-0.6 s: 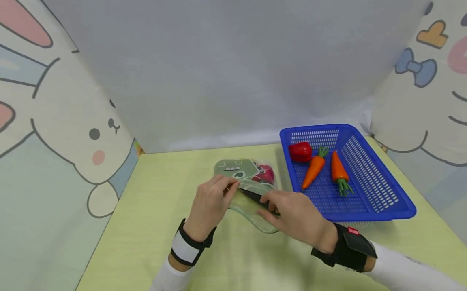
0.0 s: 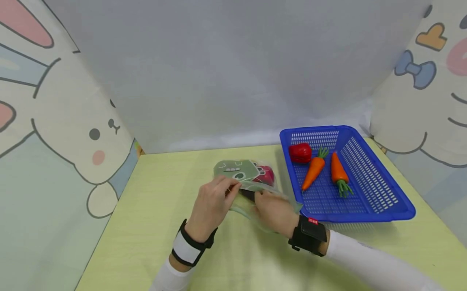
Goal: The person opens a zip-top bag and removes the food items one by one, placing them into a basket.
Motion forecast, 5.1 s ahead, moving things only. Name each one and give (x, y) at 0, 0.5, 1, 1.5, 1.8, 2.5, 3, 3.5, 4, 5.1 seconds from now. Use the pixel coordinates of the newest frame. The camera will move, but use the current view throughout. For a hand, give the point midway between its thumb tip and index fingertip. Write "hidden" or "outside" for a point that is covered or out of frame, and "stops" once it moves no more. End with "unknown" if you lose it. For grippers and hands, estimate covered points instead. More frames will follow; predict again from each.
dark purple eggplant: (251, 196) (249, 197) (245, 201) (256, 206) (275, 205) (336, 183) (333, 195) (334, 203) (340, 207) (340, 207)
right hand: (261, 204) (261, 202) (258, 204) (272, 207) (290, 208) (348, 185) (343, 195) (344, 199) (323, 189) (258, 200)

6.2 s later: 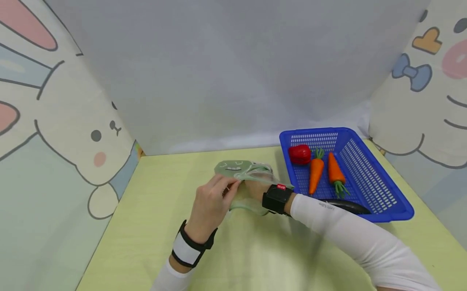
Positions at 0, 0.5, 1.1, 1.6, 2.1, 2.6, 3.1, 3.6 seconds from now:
clear zip-top bag with green print: (248, 181) (248, 179) (250, 183) (248, 185) (254, 188) stops
red bell pepper: hidden hidden (247, 192) (266, 204) (310, 194) (325, 171) (329, 183) (327, 181)

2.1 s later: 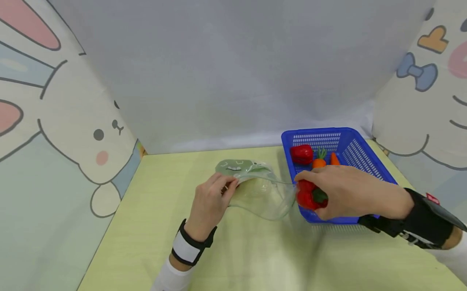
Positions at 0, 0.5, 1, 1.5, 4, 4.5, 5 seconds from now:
clear zip-top bag with green print: (255, 188) (256, 189) (256, 189) (256, 189) (247, 178) (248, 176) (252, 179)
red bell pepper: (311, 195) (327, 171) (331, 184) stops
right hand: (306, 198) (325, 174) (328, 186) (324, 181) (314, 154) unknown

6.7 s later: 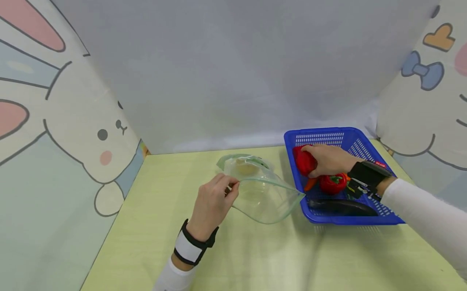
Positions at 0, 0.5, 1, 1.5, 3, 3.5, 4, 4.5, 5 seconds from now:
clear zip-top bag with green print: (258, 188) (258, 188) (258, 188) (251, 184) (247, 175) (247, 176) (248, 172) (252, 173) (253, 174)
red bell pepper: (307, 162) (305, 164) (308, 172) stops
yellow potato: (247, 168) (247, 168) (247, 168) (247, 168) hidden hidden hidden (249, 194) (268, 212)
right hand: (307, 165) (307, 167) (301, 160) (260, 193) unknown

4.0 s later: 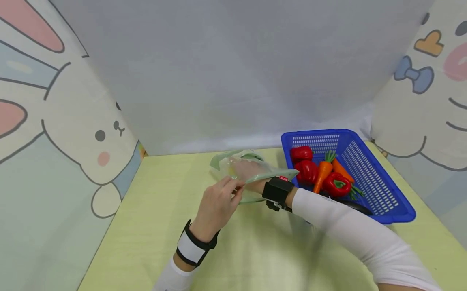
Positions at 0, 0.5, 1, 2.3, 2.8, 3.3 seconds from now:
yellow potato: hidden (247, 195) (266, 212) (330, 150) (320, 149) (321, 148)
left hand: (247, 189) (240, 187) (236, 188) stops

